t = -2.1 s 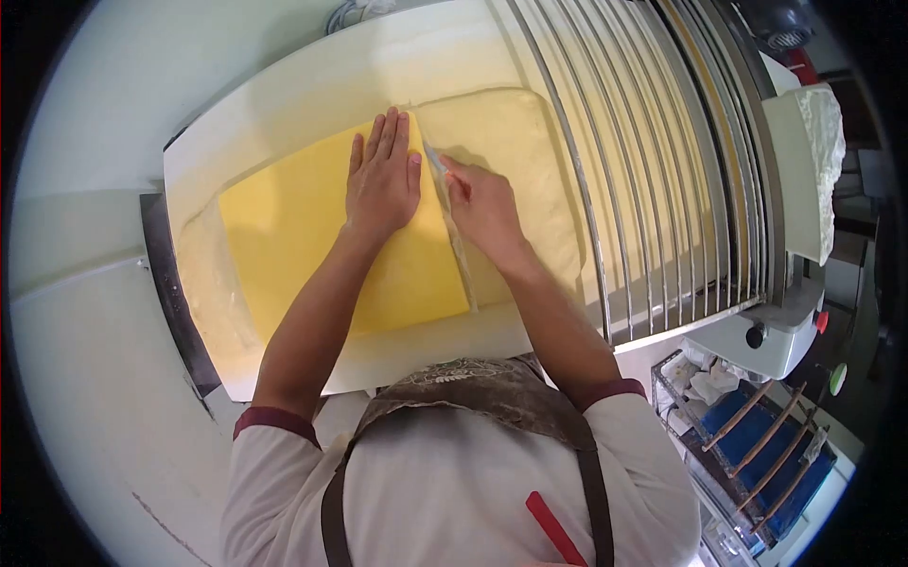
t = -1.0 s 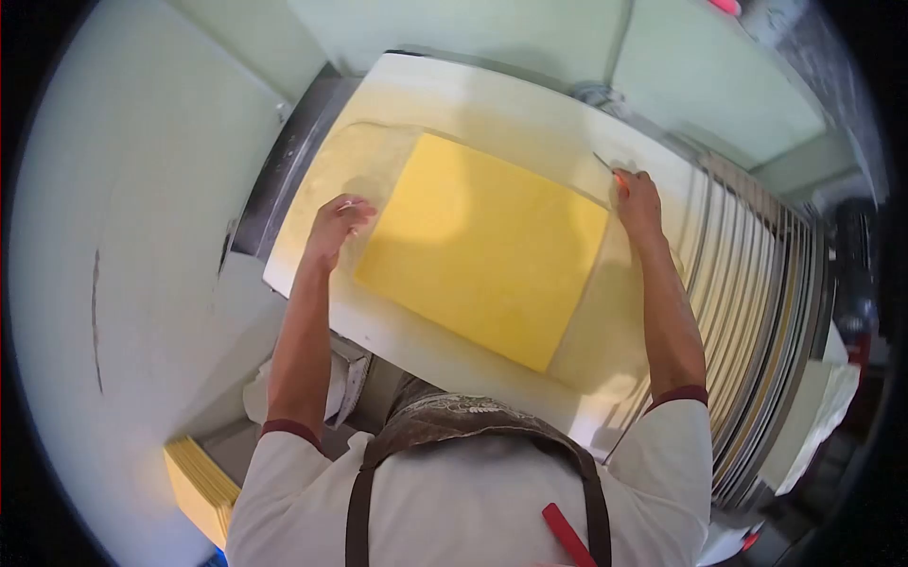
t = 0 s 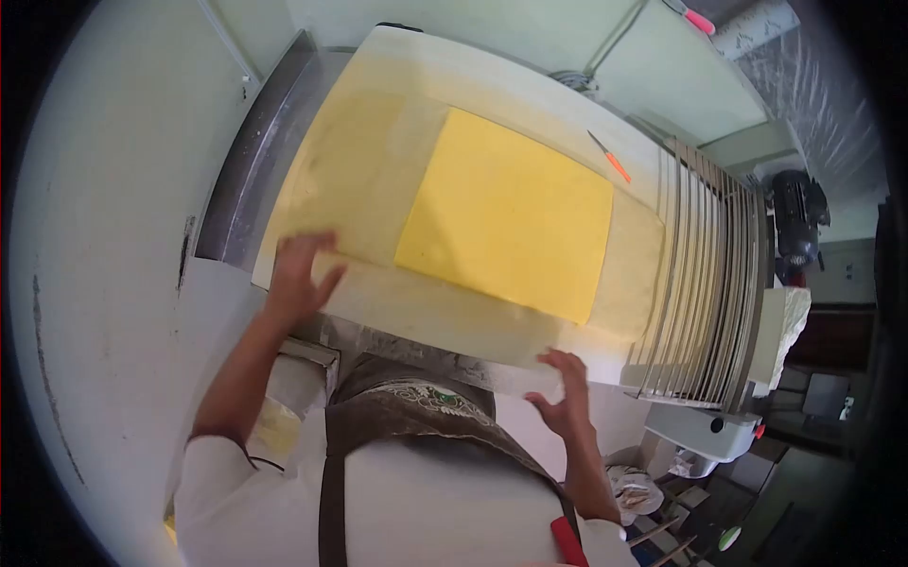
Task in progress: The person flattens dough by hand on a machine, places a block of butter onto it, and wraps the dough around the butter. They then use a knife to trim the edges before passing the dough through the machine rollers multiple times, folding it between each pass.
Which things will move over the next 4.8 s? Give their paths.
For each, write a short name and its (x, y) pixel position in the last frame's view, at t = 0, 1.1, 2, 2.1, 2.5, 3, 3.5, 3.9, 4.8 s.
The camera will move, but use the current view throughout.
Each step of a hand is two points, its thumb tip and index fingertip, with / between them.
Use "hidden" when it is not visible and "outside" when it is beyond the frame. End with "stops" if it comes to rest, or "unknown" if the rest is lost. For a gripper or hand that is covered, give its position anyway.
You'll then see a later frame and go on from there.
yellow butter slab: (511, 215) (511, 215) (571, 202) (531, 206) (514, 224) (513, 232) (509, 232) (509, 224) (517, 200)
clear plastic wrapping sheet: (475, 262) (521, 173) (569, 184) (541, 190) (527, 211) (502, 240) (517, 255) (518, 247) (590, 280)
left hand: (339, 268)/(335, 238) (421, 130)/(412, 140) (731, 163)/(706, 208) (686, 201)/(665, 234) (653, 232)/(635, 258) (489, 128)/(486, 98) (489, 176)/(490, 142) (496, 177)/(496, 143) (593, 339)/(601, 327)
right hand: (526, 394)/(546, 358) (598, 105)/(610, 92) (590, 255)/(587, 244) (588, 271)/(580, 260) (579, 297)/(564, 286) (575, 313)/(556, 299) (549, 273)/(526, 257) (561, 262)/(540, 240) (613, 340)/(618, 339)

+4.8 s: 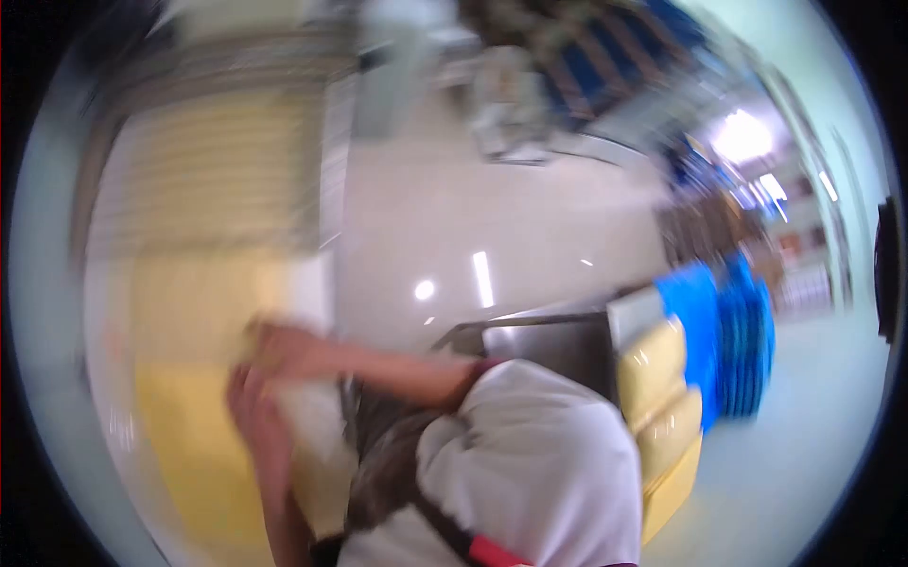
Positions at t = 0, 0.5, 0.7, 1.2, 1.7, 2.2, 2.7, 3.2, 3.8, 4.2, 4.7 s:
clear plastic wrapping sheet: (220, 447) (276, 439) (271, 420) (226, 379) (207, 441) (214, 523) outside (492, 562) (545, 519) (522, 490) (502, 489)
left hand: (271, 393)/(255, 368) (215, 376)/(210, 369) (161, 368)/(161, 361) (125, 308)/(119, 316) (136, 325)/(123, 332) (137, 502)/(147, 505) unknown
right hand: (262, 361)/(262, 327) (296, 368)/(291, 352) (296, 359)/(289, 345) (287, 399)/(272, 385) (283, 456)/(247, 452) outside unknown

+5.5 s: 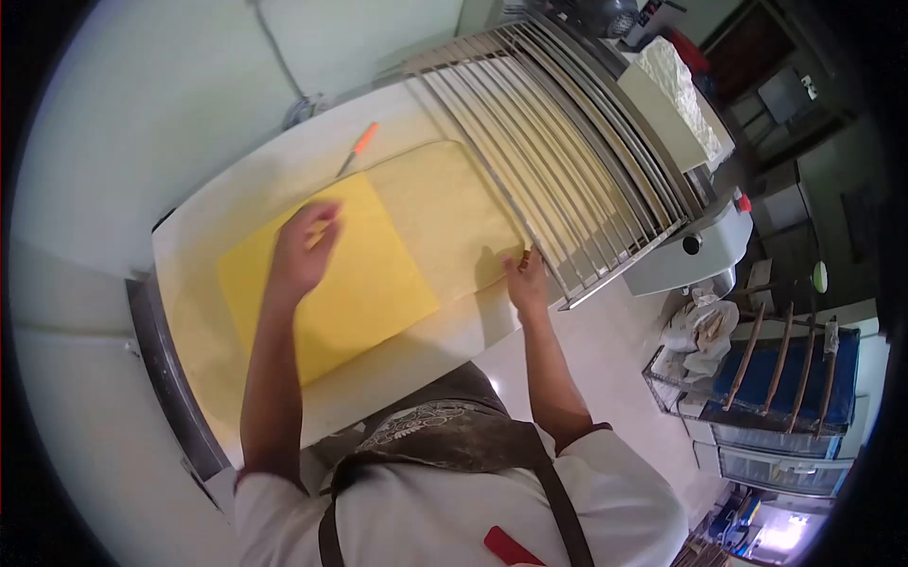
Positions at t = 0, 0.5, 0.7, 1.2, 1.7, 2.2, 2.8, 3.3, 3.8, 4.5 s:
orange-handled knife: (357, 149) (357, 149) (357, 149) (357, 149) (357, 149) (370, 141) (384, 132) stops
pale dough sheet: (411, 241) (427, 255) (436, 245) (351, 270) (372, 279) (379, 278) (375, 283) (378, 285) (374, 289) (358, 294)
left hand: (334, 227)/(333, 210) (464, 143)/(452, 147) (455, 129)/(441, 140) (234, 188)/(250, 187) (291, 254)/(273, 236) (273, 206)/(273, 213) (280, 204)/(281, 208) (306, 192)/(305, 197) (318, 183)/(320, 191) (372, 162)/(371, 167)
right hand: (508, 259)/(525, 247) (505, 237)/(508, 229) (498, 234)/(502, 224) (344, 328)/(331, 307) (267, 218)/(274, 209) (368, 148)/(361, 141) (289, 197)/(298, 198) (315, 188)/(322, 190) (342, 175)/(348, 176) (445, 219)/(439, 220)

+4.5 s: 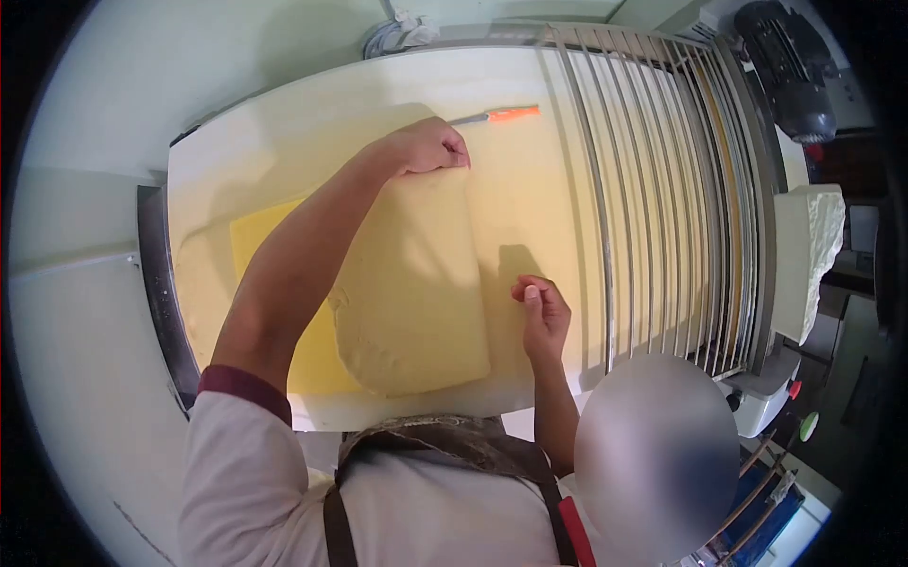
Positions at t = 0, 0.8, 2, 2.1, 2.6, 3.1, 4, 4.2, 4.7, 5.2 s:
pale dough sheet: (394, 276) (371, 287) (370, 281) (371, 281) (371, 279) (374, 278) (382, 279) (375, 276) (365, 282) (281, 299)
left hand: (465, 161)/(461, 164) (366, 394)/(383, 399) (359, 396)/(366, 388) (356, 394)/(361, 387) (388, 406)/(393, 392) (424, 397)/(427, 390) (455, 389)/(455, 377) (457, 392)/(459, 381) (258, 430)/(263, 417) (203, 357)/(200, 352)
right hand: (529, 287)/(522, 280) (408, 391)/(393, 369) (374, 405)/(372, 403) (389, 400)/(383, 399) (414, 394)/(413, 391) (438, 388)/(436, 392) (468, 384)/(469, 390) (476, 381)/(474, 387) (516, 357)/(517, 353) (184, 273)/(180, 237)

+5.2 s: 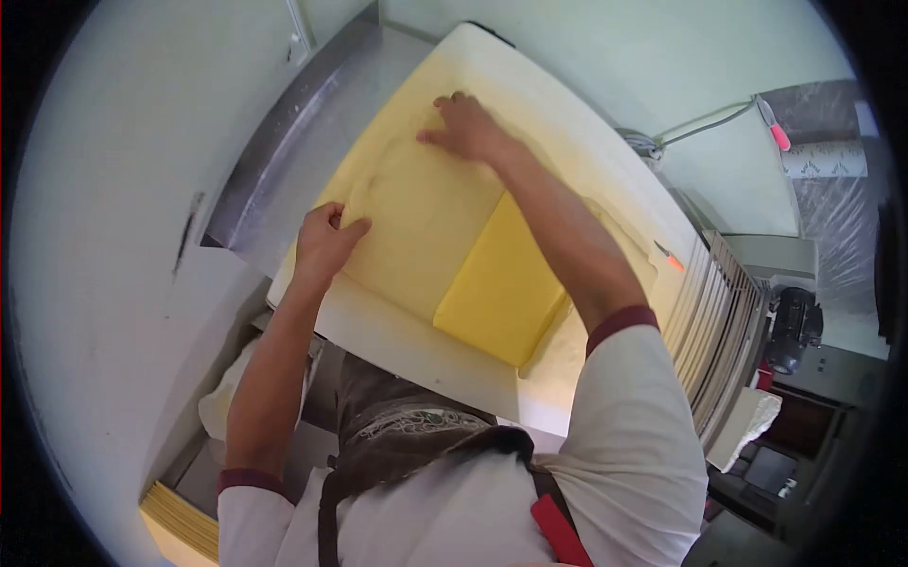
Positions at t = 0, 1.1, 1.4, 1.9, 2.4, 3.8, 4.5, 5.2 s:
pale dough sheet: (454, 241) (542, 283) (548, 289) (542, 289) (542, 289) (554, 287) (548, 289) (557, 291)
left hand: (361, 226)/(344, 215) (587, 198)/(595, 185) (595, 200)/(589, 193) (579, 189)/(568, 186) (560, 174)/(548, 170) (620, 259)/(639, 241) (576, 280)/(603, 252) (509, 330)/(539, 303)
right hand: (428, 135)/(445, 102) (592, 208)/(593, 197) (605, 208)/(606, 207) (599, 194)/(596, 192) (649, 253)/(639, 242) (536, 350)/(571, 326) (527, 356)/(545, 339) (517, 377)/(530, 362)

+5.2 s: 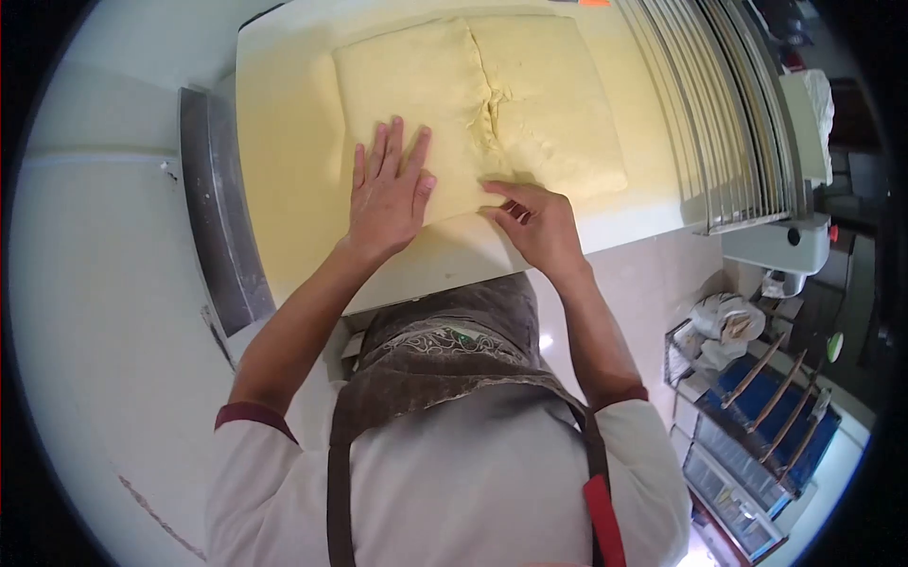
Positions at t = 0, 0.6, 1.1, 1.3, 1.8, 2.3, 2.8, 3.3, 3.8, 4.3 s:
pale dough sheet: (485, 111) (477, 116) (486, 122) (488, 126) (480, 127) (470, 123) (474, 121) (468, 123) (467, 118) (483, 114)
left hand: (438, 179)/(441, 133) (499, 211)/(509, 216) (493, 203)/(499, 207) (490, 209)/(493, 212) (480, 212)/(483, 216) (453, 216)/(462, 218) (436, 221)/(442, 223) (423, 227)/(431, 228) (406, 228)/(416, 230) (391, 232)/(402, 242)
right hand: (490, 213)/(490, 190) (514, 218)/(515, 207) (527, 198)/(536, 203) (520, 213)/(528, 210) (500, 210)/(503, 203) (481, 212)/(482, 203) (467, 224)/(468, 215) (457, 215)/(456, 212) (448, 219)/(446, 221) (517, 206)/(508, 219)

